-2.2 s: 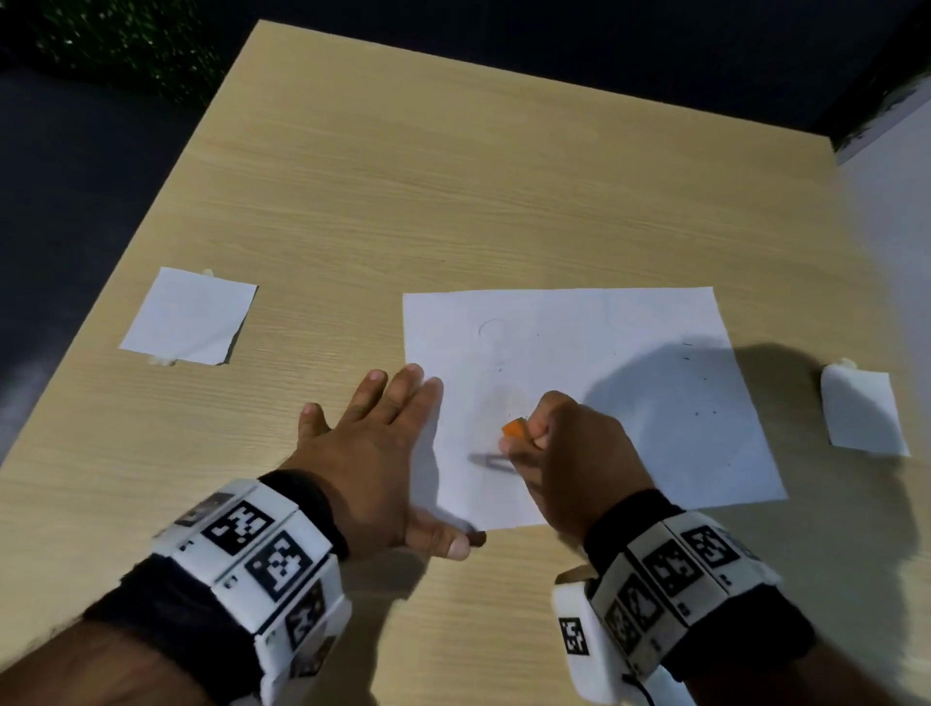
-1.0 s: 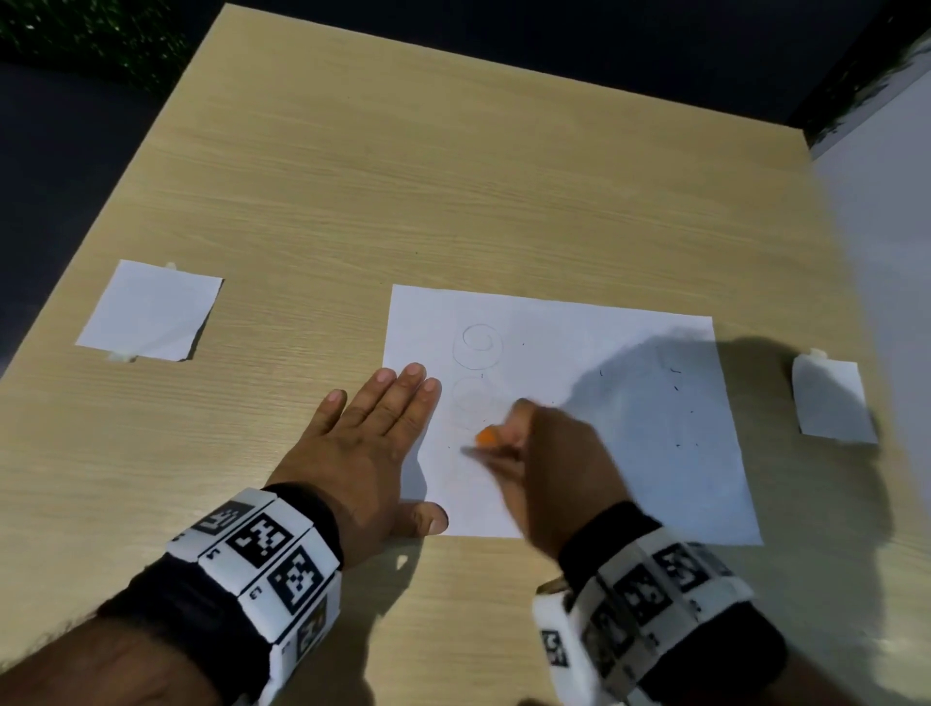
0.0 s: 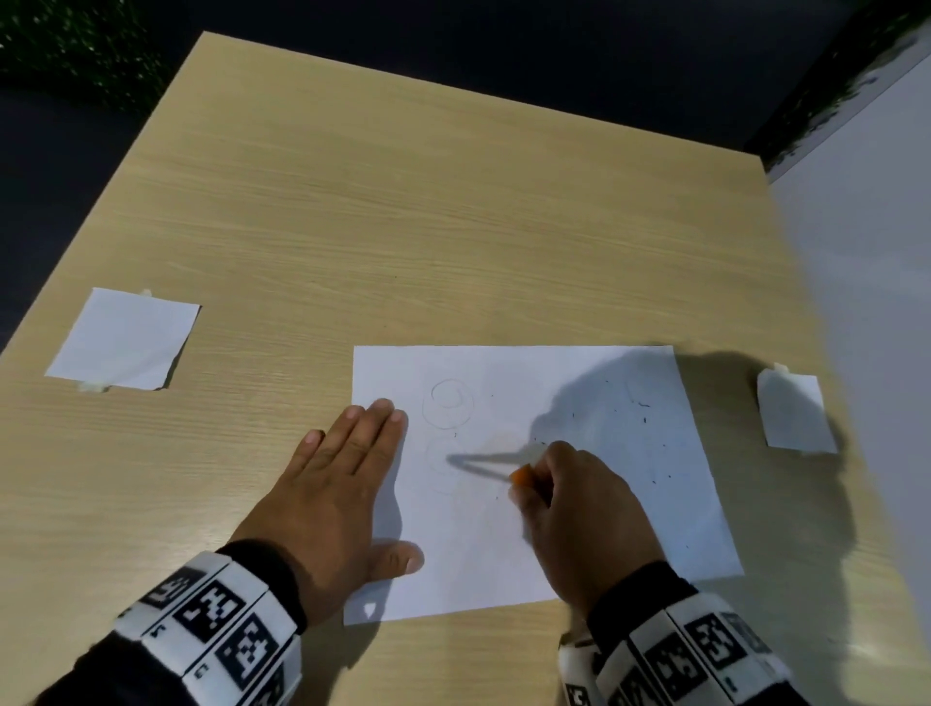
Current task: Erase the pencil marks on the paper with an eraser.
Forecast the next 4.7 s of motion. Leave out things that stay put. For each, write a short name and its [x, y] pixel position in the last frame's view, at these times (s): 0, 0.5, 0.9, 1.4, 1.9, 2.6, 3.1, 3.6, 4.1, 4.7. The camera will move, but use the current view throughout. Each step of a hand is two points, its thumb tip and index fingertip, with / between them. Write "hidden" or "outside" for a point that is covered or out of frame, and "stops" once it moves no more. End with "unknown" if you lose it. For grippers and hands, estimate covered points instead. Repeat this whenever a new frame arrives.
orange eraser: [521, 476] [521, 421] [510, 423] [459, 428] [413, 465] [489, 393] [422, 430] [420, 415] [455, 371] [445, 399]
right hand: [512, 466]/[528, 482] [519, 406]/[531, 422] [512, 410]/[525, 429] [456, 417]/[465, 431] [408, 455]/[429, 462] [492, 387]/[496, 408] [423, 422]/[441, 438] [412, 410]/[433, 409] [449, 364]/[468, 375] [442, 388]/[463, 406]

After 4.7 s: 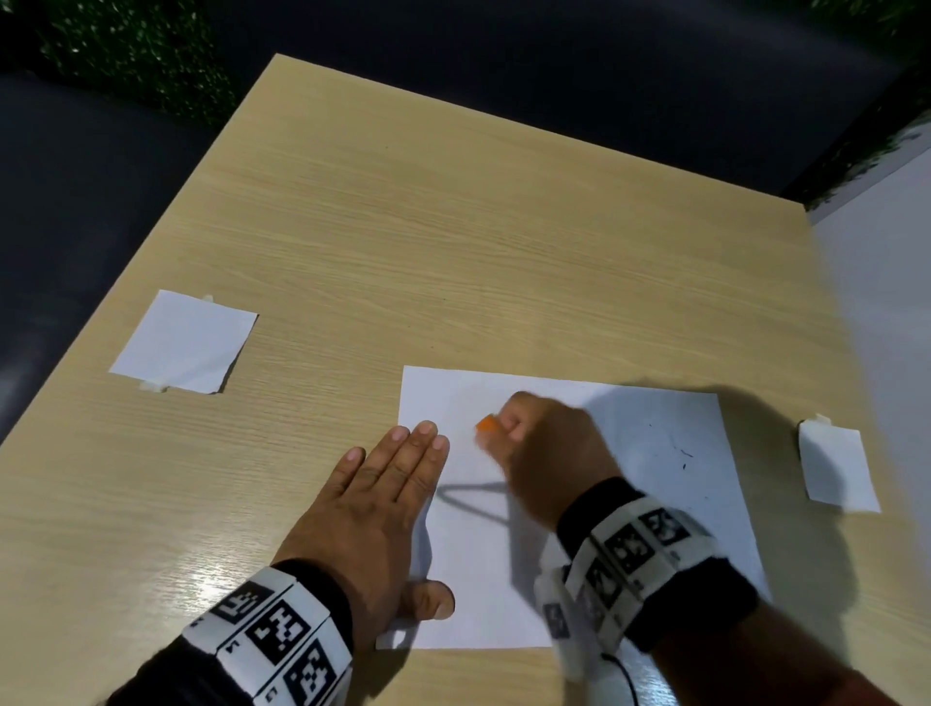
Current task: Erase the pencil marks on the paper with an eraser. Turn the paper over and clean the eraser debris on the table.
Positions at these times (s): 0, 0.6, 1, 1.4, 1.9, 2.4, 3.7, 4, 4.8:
orange eraser: [487, 425] [516, 404] [494, 387] [539, 406] [527, 444] [621, 477] [667, 353] [666, 361] [666, 361]
left hand: [470, 585]/[444, 429] [437, 589]/[420, 461] [440, 555]/[436, 433] [464, 580]/[429, 453] [470, 589]/[421, 462] [443, 587]/[434, 431] [428, 489]/[387, 434] [427, 491]/[388, 417] [479, 380]/[484, 321]
right hand: [487, 415]/[505, 434] [512, 398]/[524, 416] [487, 382]/[507, 394] [538, 397]/[551, 417] [524, 437]/[538, 464] [620, 478]/[626, 486] [660, 390]/[665, 378] [661, 457]/[654, 413] [672, 450]/[681, 421]

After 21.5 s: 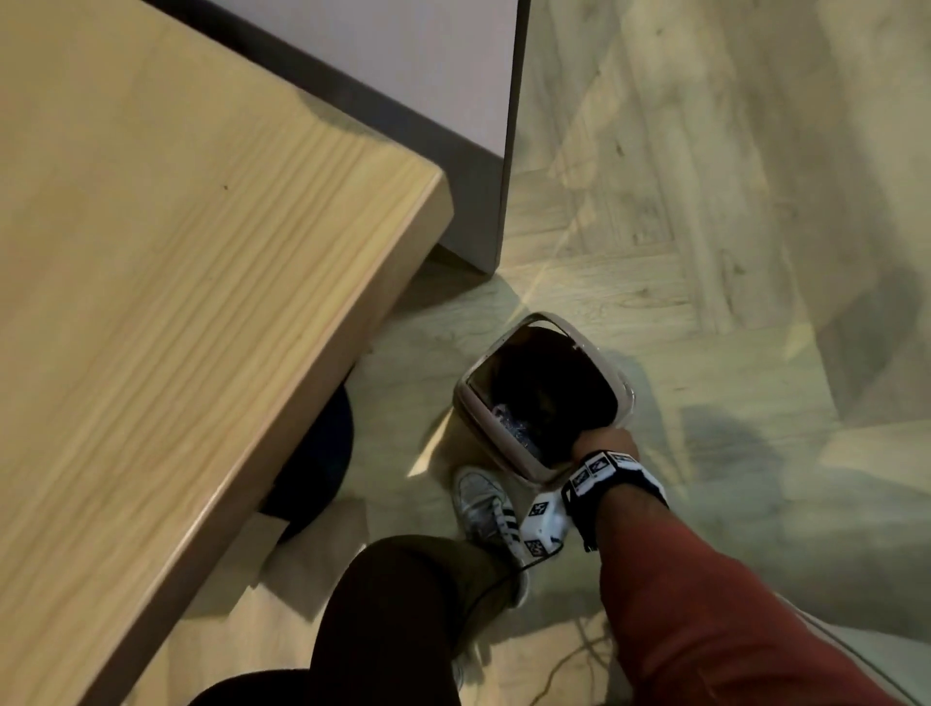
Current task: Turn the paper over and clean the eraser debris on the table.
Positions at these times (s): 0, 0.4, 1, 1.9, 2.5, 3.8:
small trash bin: hidden hidden hidden [498, 470] [480, 508] [461, 531]

